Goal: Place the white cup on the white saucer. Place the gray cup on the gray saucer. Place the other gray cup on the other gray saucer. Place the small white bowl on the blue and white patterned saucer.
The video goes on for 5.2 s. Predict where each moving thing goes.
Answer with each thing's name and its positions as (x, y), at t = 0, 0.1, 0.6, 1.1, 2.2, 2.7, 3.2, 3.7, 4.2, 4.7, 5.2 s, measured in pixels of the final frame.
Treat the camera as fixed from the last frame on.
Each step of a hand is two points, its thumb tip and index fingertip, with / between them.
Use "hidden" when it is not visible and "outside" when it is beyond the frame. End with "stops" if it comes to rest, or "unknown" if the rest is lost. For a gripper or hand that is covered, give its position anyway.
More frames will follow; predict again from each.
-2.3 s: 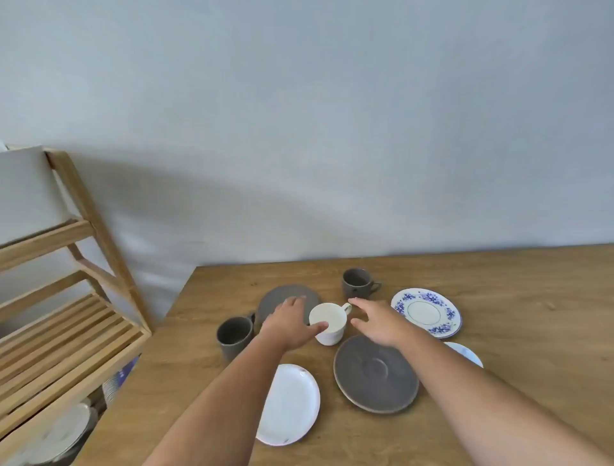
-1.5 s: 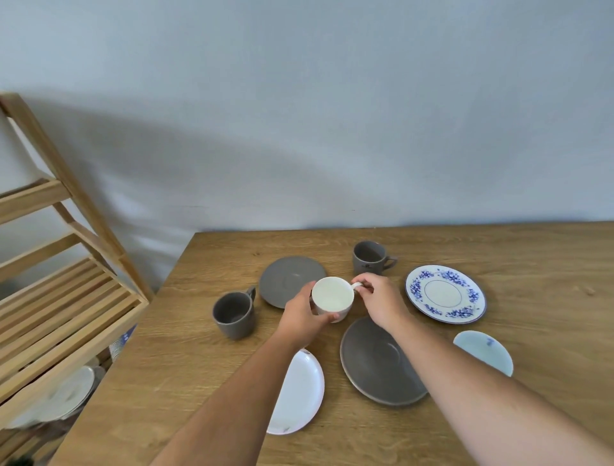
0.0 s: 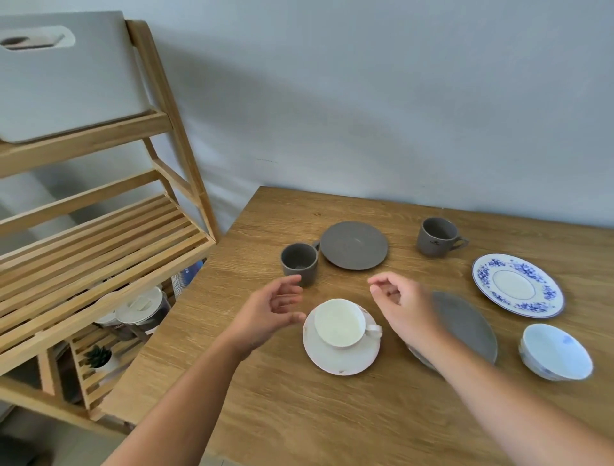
gray cup: (300, 263) (300, 263) (299, 262) (334, 226) (355, 230) stops
gray cup: (437, 236) (437, 236) (437, 236) (437, 236) (437, 236) (437, 236) (441, 235) (458, 287) (451, 314) (451, 316) (447, 318)
left hand: (306, 321)/(302, 278) (293, 291)/(279, 259) (313, 274)/(284, 251) (334, 241)/(325, 211) (354, 243)/(345, 209) (436, 241)/(423, 197) (445, 254)/(435, 223) (464, 309)/(460, 270) (462, 343)/(452, 298) (456, 344)/(452, 298) (526, 360)/(526, 298)
right hand: (373, 286)/(366, 282) (354, 261)/(345, 255) (319, 246)/(310, 239) (357, 222)/(352, 218) (381, 228)/(384, 221) (465, 232)/(466, 220) (465, 241)/(459, 241) (488, 301)/(482, 295) (486, 326)/(474, 321) (489, 323)/(475, 318) (602, 350)/(590, 325)

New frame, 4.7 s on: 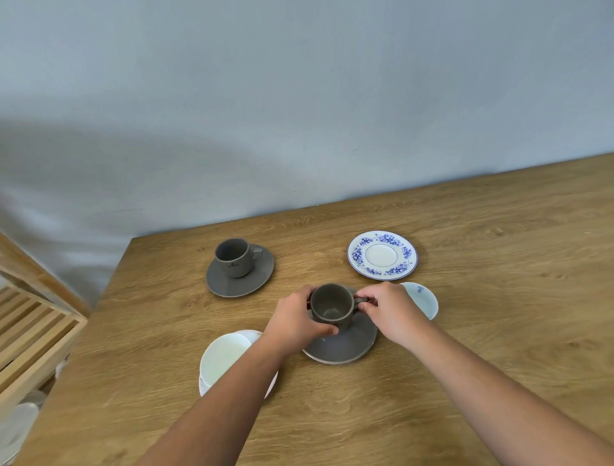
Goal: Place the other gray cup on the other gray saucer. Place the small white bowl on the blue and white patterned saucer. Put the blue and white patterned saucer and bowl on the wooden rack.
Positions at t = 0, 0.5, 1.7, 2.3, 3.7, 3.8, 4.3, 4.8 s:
small white bowl: (420, 301) (420, 301) (387, 235) (384, 242) (295, 222) (255, 238) outside outside
blue and white patterned saucer: (382, 256) (382, 256) (382, 256) (382, 256) (301, 240) (263, 256) outside outside
left hand: (338, 332)/(327, 290) (384, 325)/(372, 272) (385, 252)/(369, 232) (379, 260)/(365, 236) (264, 253)/(264, 251) (226, 273)/(225, 272) outside outside
right hand: (359, 301)/(350, 300) (437, 290)/(425, 273) (390, 252)/(390, 227) (394, 257)/(394, 231) (331, 228)/(330, 228) (295, 240)/(294, 240) (55, 363)/(59, 357) outside

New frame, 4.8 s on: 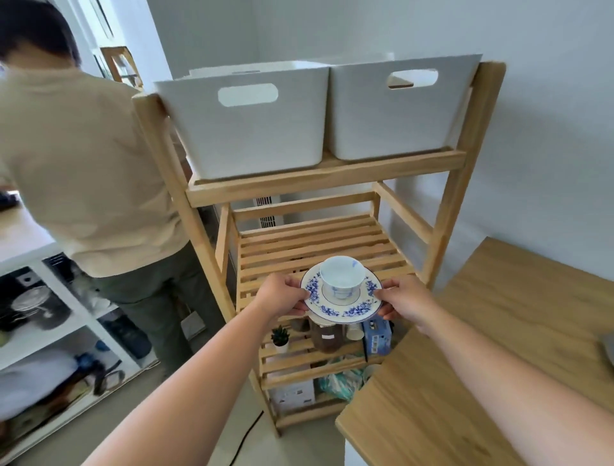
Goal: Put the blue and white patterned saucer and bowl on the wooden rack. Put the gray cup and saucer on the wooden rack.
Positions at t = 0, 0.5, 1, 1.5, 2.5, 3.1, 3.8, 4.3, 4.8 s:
small white bowl: (342, 278) (306, 273) (290, 250) (289, 246) (282, 232) stops
blue and white patterned saucer: (342, 293) (307, 284) (292, 260) (291, 256) (283, 241) stops
left hand: (307, 292)/(305, 292) (279, 288)/(281, 286) (268, 261)/(265, 261) (270, 256)/(258, 253) (278, 249)/(258, 240) (346, 261)/(341, 246) outside (613, 349)/(606, 348) (594, 331)/(592, 331)
right hand: (376, 292)/(374, 294) (332, 279)/(333, 279) (312, 255)/(313, 253) (310, 249)/(313, 247) (294, 249)/(304, 233) (371, 270)/(382, 251) outside outside outside

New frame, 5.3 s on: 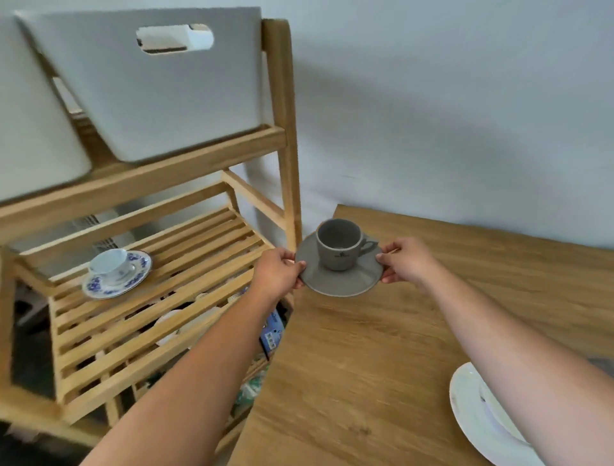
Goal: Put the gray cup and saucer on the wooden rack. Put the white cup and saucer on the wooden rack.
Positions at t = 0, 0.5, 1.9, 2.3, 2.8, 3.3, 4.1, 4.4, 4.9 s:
white cup: (501, 418) (501, 418) (501, 418) (501, 418) (501, 418) (501, 418) (344, 302) (251, 277) (221, 245)
white saucer: (489, 423) (489, 423) (489, 423) (489, 423) (489, 423) (489, 423) (342, 320) (253, 295) (223, 257)
gray cup: (340, 244) (196, 276) (125, 311) stops
gray saucer: (340, 266) (205, 295) (133, 327) stops
left hand: (301, 263)/(302, 263) (158, 301)/(160, 297) (97, 340)/(84, 336) (161, 317)/(159, 309) (409, 335)/(409, 337) (458, 390)/(461, 389) (304, 307)/(309, 305) (211, 291)/(217, 289) (189, 261)/(196, 262)
right hand: (377, 256)/(378, 255) (235, 276)/(236, 277) (168, 297)/(170, 297) (232, 282)/(227, 284) (510, 324)/(497, 319) (577, 448)/(563, 445) (381, 312)/(377, 311) (282, 282)/(280, 285) (243, 246)/(242, 247)

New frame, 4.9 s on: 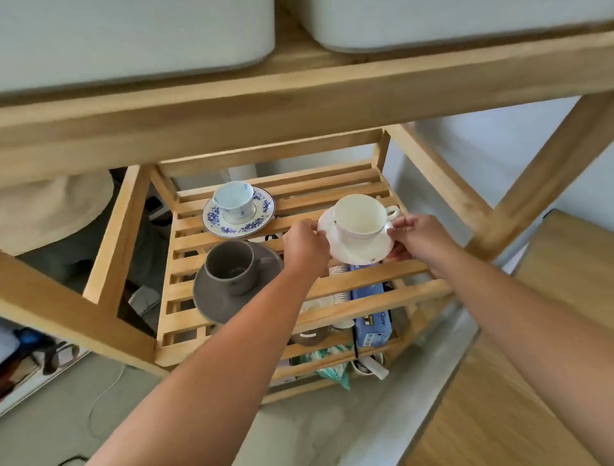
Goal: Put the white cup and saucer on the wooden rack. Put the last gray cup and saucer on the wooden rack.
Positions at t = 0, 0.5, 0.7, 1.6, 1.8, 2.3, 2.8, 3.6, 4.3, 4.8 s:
white cup: (361, 219) (344, 193) (341, 194) (335, 181) stops
white saucer: (357, 235) (340, 207) (338, 209) (332, 193) stops
gray cup: hidden hidden hidden hidden hidden hidden hidden hidden outside (572, 347)
gray saucer: hidden hidden hidden hidden hidden hidden hidden hidden outside (548, 377)
left hand: (316, 228)/(323, 230) (306, 203)/(311, 202) (306, 205)/(311, 207) (326, 212)/(307, 194) (327, 213)/(306, 192) (357, 231)/(334, 199) outside outside outside (477, 326)/(475, 319)
right hand: (390, 230)/(386, 230) (366, 204)/(367, 207) (364, 203)/(364, 205) (351, 204)/(360, 190) (349, 201)/(360, 187) (392, 222)/(393, 202) outside unknown

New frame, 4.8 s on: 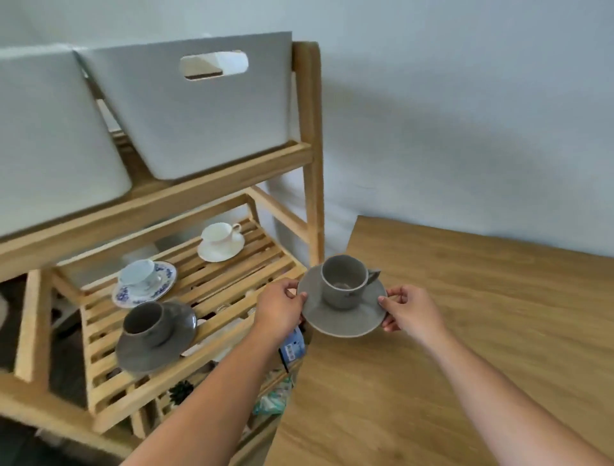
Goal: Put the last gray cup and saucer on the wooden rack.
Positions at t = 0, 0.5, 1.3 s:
gray cup: (344, 282) (254, 276) (242, 268)
gray saucer: (342, 302) (257, 293) (248, 283)
left hand: (303, 290)/(305, 288) (222, 289)/(223, 286) (216, 286)/(214, 284)
right hand: (381, 299)/(381, 299) (285, 283)/(288, 284) (273, 269)/(275, 270)

